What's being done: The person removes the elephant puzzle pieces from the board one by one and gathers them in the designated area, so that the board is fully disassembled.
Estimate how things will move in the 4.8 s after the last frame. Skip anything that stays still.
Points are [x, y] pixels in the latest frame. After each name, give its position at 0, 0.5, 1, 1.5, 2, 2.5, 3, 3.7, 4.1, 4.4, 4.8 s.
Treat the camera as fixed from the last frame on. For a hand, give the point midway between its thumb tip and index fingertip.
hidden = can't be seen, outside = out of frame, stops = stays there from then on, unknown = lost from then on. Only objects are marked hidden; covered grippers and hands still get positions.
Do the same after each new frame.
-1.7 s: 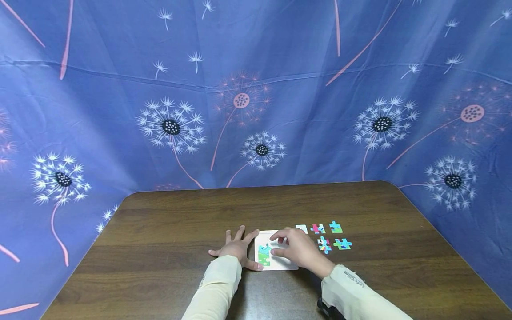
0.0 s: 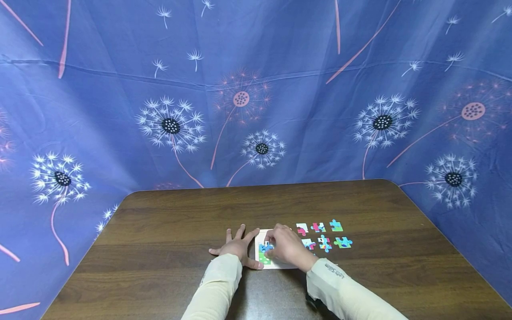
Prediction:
blue and white puzzle piece: [266, 248] [265, 245] [268, 245] [270, 243] [272, 242] [279, 243] [293, 244] [315, 249] [323, 253] [328, 256] [330, 260]
right hand: [271, 254] [271, 250] [274, 247] [276, 246] [278, 246] [287, 247] [300, 247] [321, 253] [330, 258] [336, 261] [339, 265]

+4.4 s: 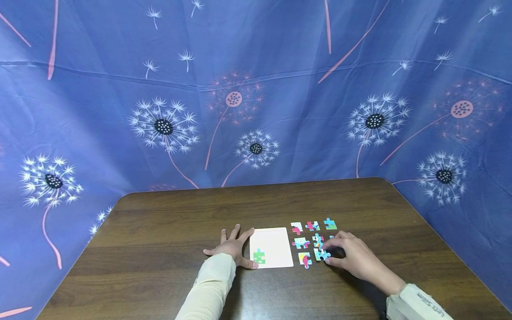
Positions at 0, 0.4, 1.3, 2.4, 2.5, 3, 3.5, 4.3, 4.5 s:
right hand: [329, 259] [332, 263] [321, 258] [287, 259] [285, 259] [274, 260] [266, 263] stops

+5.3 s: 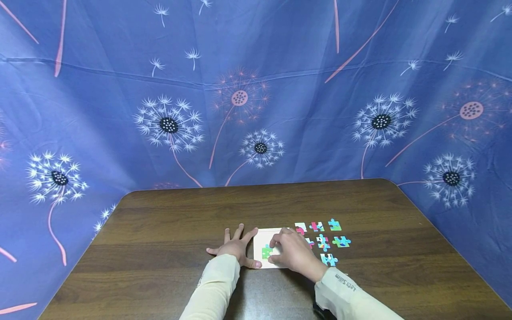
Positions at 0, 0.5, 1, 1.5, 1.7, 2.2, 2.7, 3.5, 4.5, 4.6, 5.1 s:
green corner puzzle piece: [267, 252] [269, 252] [269, 251] [278, 250] [284, 249] [303, 244] [321, 247] [341, 253] [347, 258] stops
right hand: [275, 258] [277, 257] [278, 256] [286, 255] [292, 254] [312, 251] [330, 252] [350, 258] [357, 265] stops

